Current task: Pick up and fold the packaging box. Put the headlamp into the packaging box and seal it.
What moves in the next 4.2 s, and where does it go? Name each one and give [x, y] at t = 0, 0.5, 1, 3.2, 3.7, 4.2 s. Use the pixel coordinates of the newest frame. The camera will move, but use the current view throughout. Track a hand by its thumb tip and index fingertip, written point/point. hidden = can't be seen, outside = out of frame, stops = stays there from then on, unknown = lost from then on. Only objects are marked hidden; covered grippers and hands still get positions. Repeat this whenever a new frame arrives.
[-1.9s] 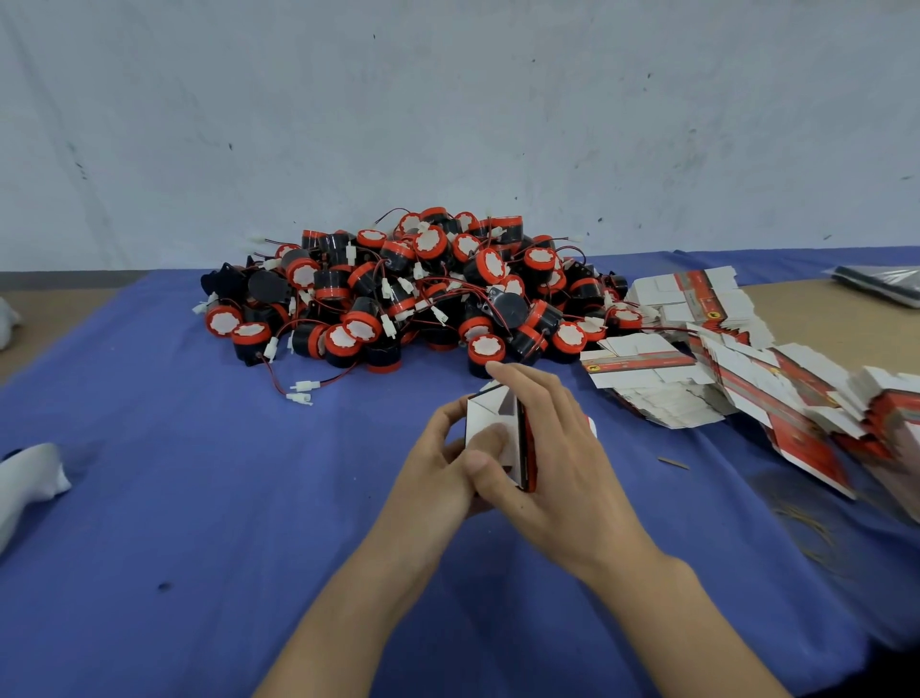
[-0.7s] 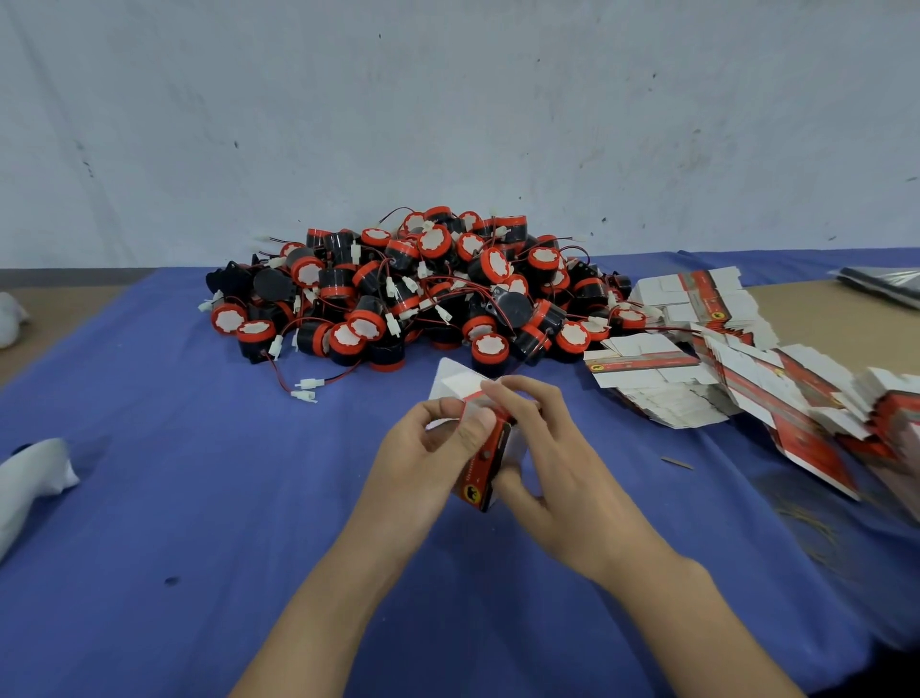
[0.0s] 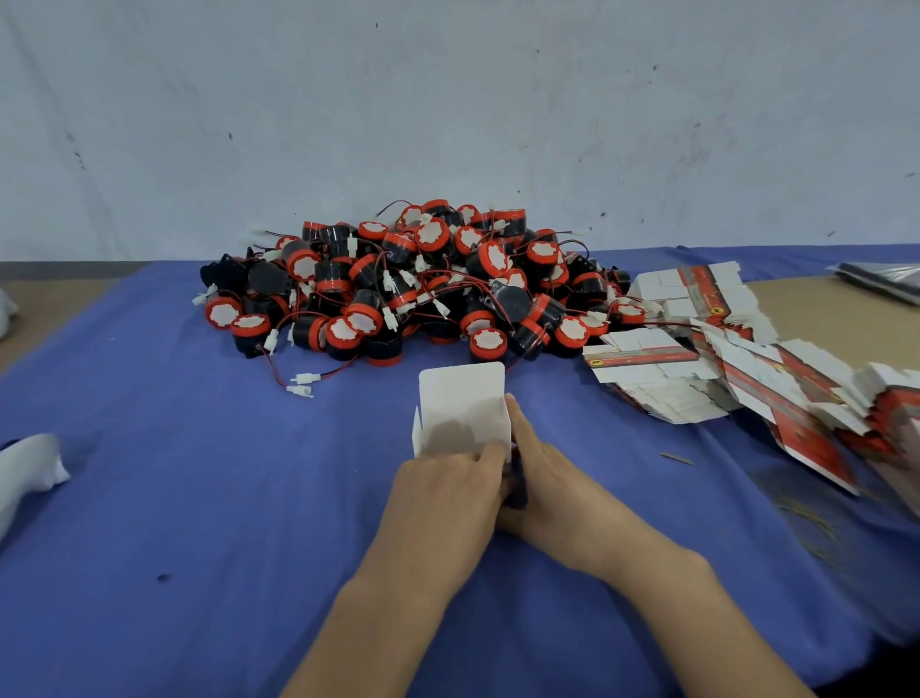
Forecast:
red and white packaging box: [469, 439] [484, 440] [477, 439] hidden [451, 397] [471, 402]
black and red headlamp with wire: [529, 337] [529, 337] [529, 337] [486, 393] [482, 416] [504, 442]
left hand: [493, 468]/[496, 465] [468, 410]/[480, 393] [395, 396]/[395, 374] unknown
right hand: [484, 503]/[492, 391] [477, 496]/[506, 384] [547, 382]/[539, 353] [388, 498]/[324, 455] [432, 467]/[430, 378] [457, 470]/[452, 400]

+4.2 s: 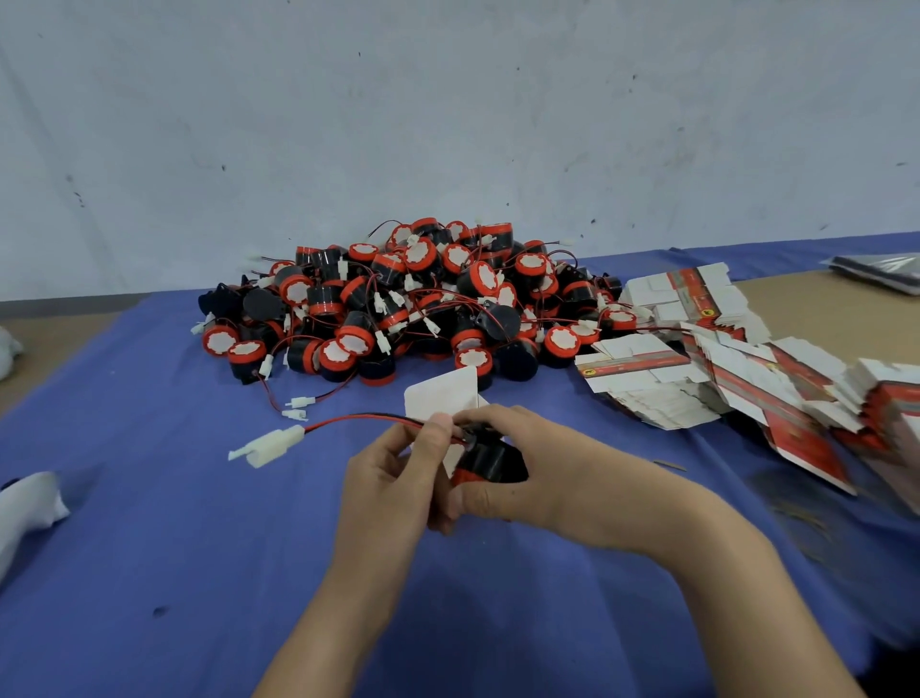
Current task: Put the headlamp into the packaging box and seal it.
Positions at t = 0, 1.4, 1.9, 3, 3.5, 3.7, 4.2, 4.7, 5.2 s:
red and white packaging box: [446, 425] [457, 451] [457, 451] [446, 467] [432, 451] [425, 451] [434, 446] [439, 451] [440, 458]
black and red headlamp with wire: [489, 459] [503, 381] [455, 395] [440, 425] [432, 438] [435, 458] [438, 454] [443, 458] [441, 462]
left hand: [437, 417]/[467, 445] [451, 431]/[488, 405] [420, 401]/[454, 405] [408, 418]/[411, 420] [404, 430]/[408, 429] [412, 445]/[411, 445] [415, 440]/[401, 453] [423, 467]/[420, 456] [391, 500]/[416, 467]
right hand: [438, 491]/[435, 420] [472, 356]/[508, 348] [473, 363]/[492, 327] [451, 499]/[462, 413] [436, 495]/[456, 422] [426, 501]/[447, 430] [438, 449]/[441, 443] [448, 446]/[455, 442] [447, 448]/[455, 439]

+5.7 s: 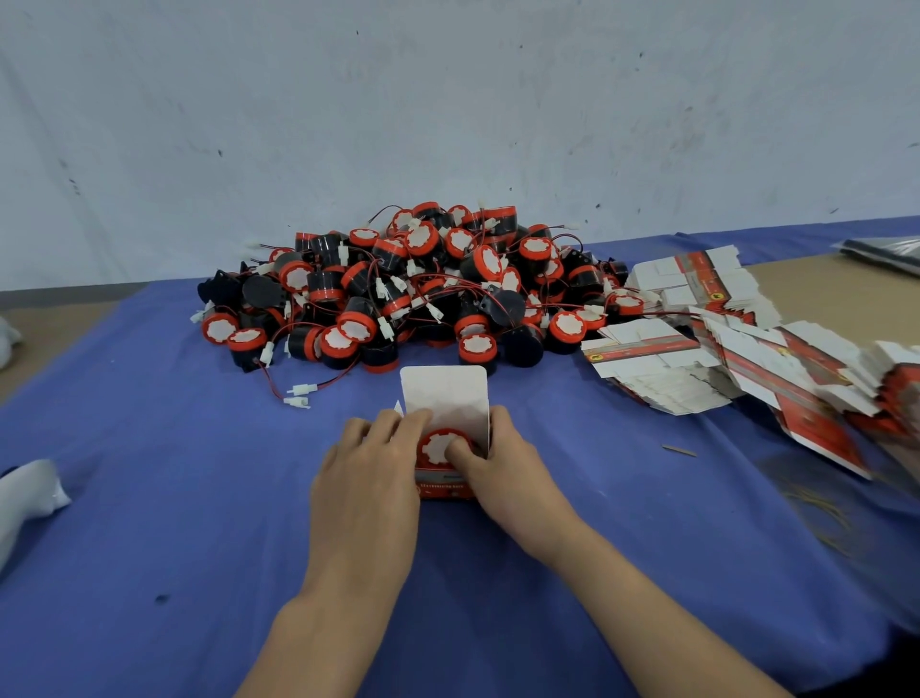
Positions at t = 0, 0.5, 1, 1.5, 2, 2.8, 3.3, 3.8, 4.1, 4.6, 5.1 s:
red and white packaging box: [446, 446] [446, 442] [444, 441] [440, 436] [439, 436] [447, 438] [447, 454] [444, 461] [443, 469] [444, 475] [440, 478]
black and red headlamp with wire: [446, 449] [449, 447] [446, 442] [446, 441] [441, 441] [435, 442] [444, 447] [441, 460] [441, 473] hidden hidden
left hand: [384, 491]/[414, 427] [408, 462]/[436, 421] [419, 486]/[425, 464] [413, 494]/[425, 468] [422, 468]/[416, 474] [416, 452]/[420, 395] [372, 433]/[375, 390] [398, 419]/[398, 402] [416, 434]/[425, 425] [395, 451]/[424, 433] [416, 456]/[436, 453]
right hand: [448, 435]/[460, 422] [450, 434]/[462, 428] [447, 431]/[461, 434] [446, 429]/[459, 432] [447, 433]/[458, 433] [446, 427]/[460, 391] [498, 387]/[450, 394] [482, 418]/[467, 403] [466, 438]/[456, 403] [467, 434]/[462, 433] [454, 465]/[449, 456]

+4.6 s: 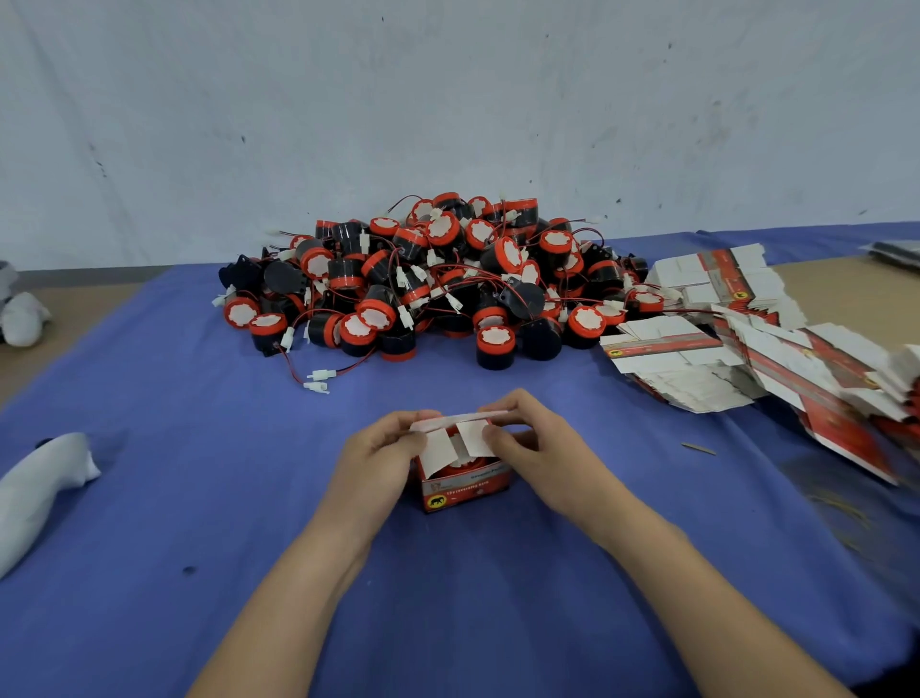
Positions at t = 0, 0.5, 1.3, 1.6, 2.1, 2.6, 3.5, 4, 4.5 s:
red and white packaging box: [461, 463] [458, 467] [458, 465] [457, 469] [457, 466] [458, 468] [457, 444] [463, 443] [444, 447]
left hand: [415, 438]/[444, 421] [437, 443]/[456, 441] [452, 470]/[464, 442] [442, 451]/[462, 428] [442, 463]/[448, 461] [447, 486]/[452, 457] [418, 406]/[436, 422] [439, 395]/[444, 426] [383, 393]/[434, 417]
right hand: [487, 423]/[482, 422] [476, 453]/[469, 444] [477, 453]/[460, 444] [480, 440]/[459, 433] [482, 453]/[460, 438] [480, 484]/[458, 437] [471, 405]/[450, 421] [479, 400]/[472, 432] [485, 399]/[450, 426]

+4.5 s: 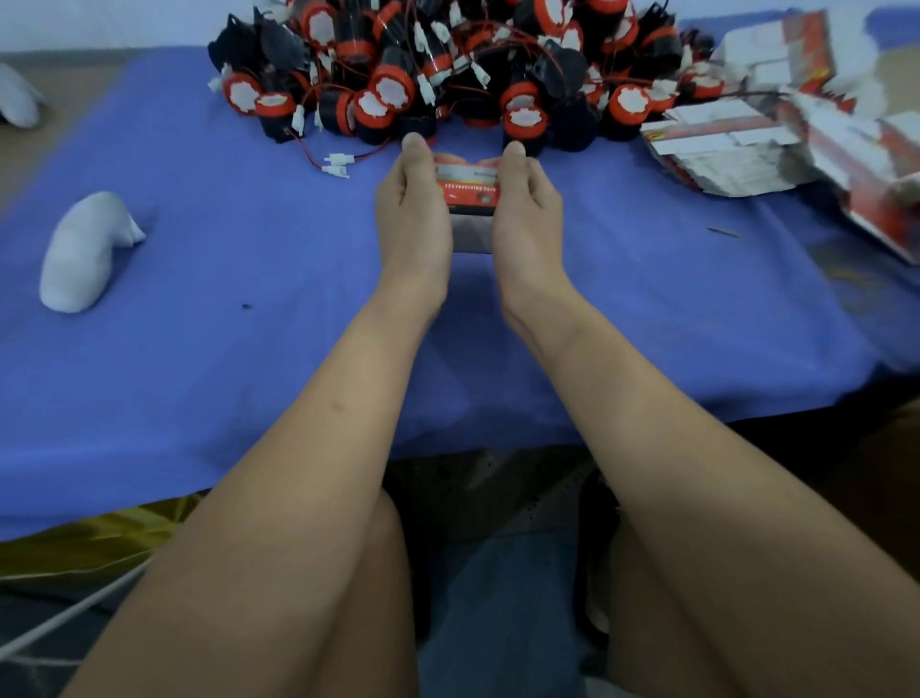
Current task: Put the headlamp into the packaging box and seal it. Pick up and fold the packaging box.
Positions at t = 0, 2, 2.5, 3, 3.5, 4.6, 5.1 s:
red and white packaging box: [714, 130] [714, 130] [715, 136] [729, 139] [738, 94] [532, 148] [534, 138]
left hand: [409, 139]/[461, 170] [514, 202]/[504, 178] [506, 199]/[513, 181] [513, 193]/[520, 167] [512, 186]/[503, 193] [495, 133]/[500, 112] unknown
right hand: [514, 150]/[477, 178] [623, 142]/[637, 95] [678, 166]/[675, 146] [697, 175]/[692, 166] [793, 56]/[781, 56] [554, 109]/[615, 38] unknown

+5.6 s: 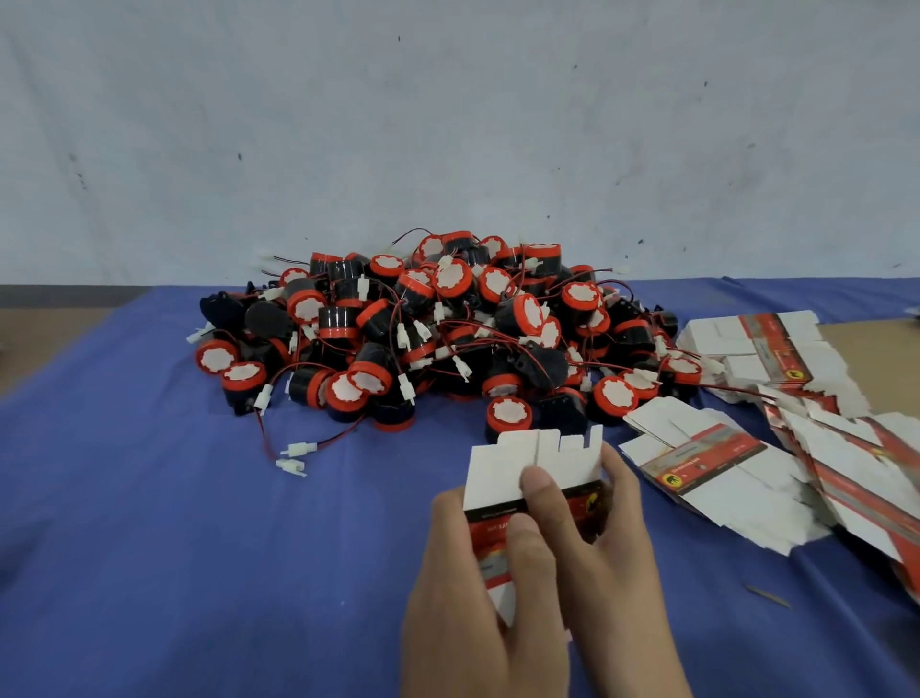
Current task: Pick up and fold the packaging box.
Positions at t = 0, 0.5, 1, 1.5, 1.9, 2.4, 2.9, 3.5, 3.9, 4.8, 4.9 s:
red and white packaging box: [532, 515] [540, 517] [531, 534] [522, 550] [511, 550] [516, 553] hidden hidden hidden hidden hidden
left hand: [542, 537]/[518, 495] [546, 513]/[521, 477] unknown
right hand: [545, 490]/[577, 433] [570, 493]/[609, 420] unknown

